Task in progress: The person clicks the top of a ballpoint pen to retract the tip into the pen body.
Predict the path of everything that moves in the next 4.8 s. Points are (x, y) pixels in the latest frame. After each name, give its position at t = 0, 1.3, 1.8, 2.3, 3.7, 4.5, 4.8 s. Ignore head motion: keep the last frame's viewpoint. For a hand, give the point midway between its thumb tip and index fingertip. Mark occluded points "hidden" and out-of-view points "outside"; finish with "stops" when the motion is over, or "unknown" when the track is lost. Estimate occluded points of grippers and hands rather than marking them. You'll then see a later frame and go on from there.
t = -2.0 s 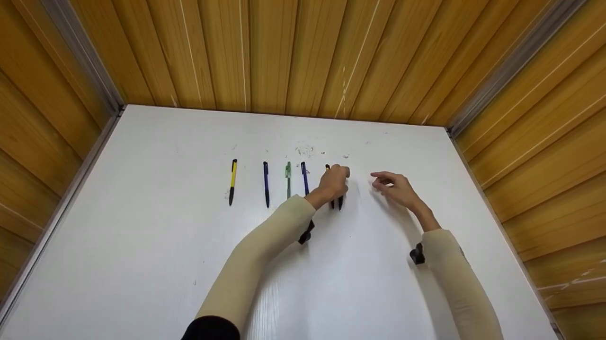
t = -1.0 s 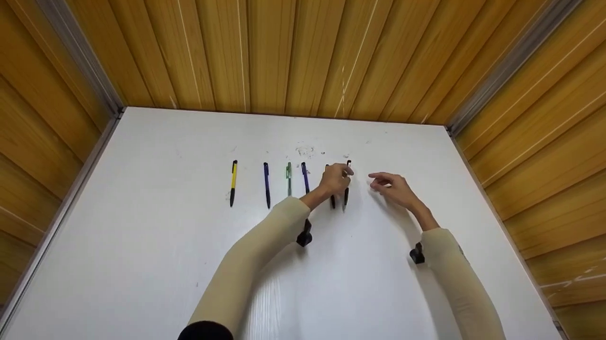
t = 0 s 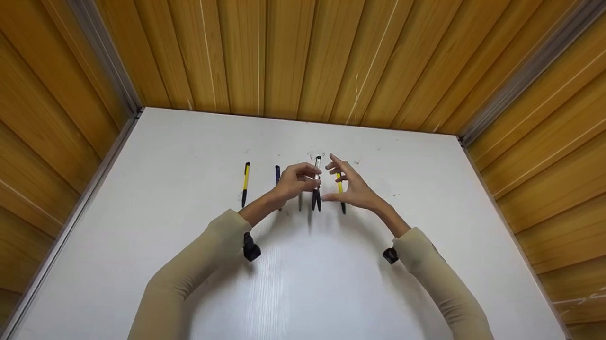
white pen with black grip: (318, 183) (309, 192) stops
right hand: (332, 179) (313, 188) stops

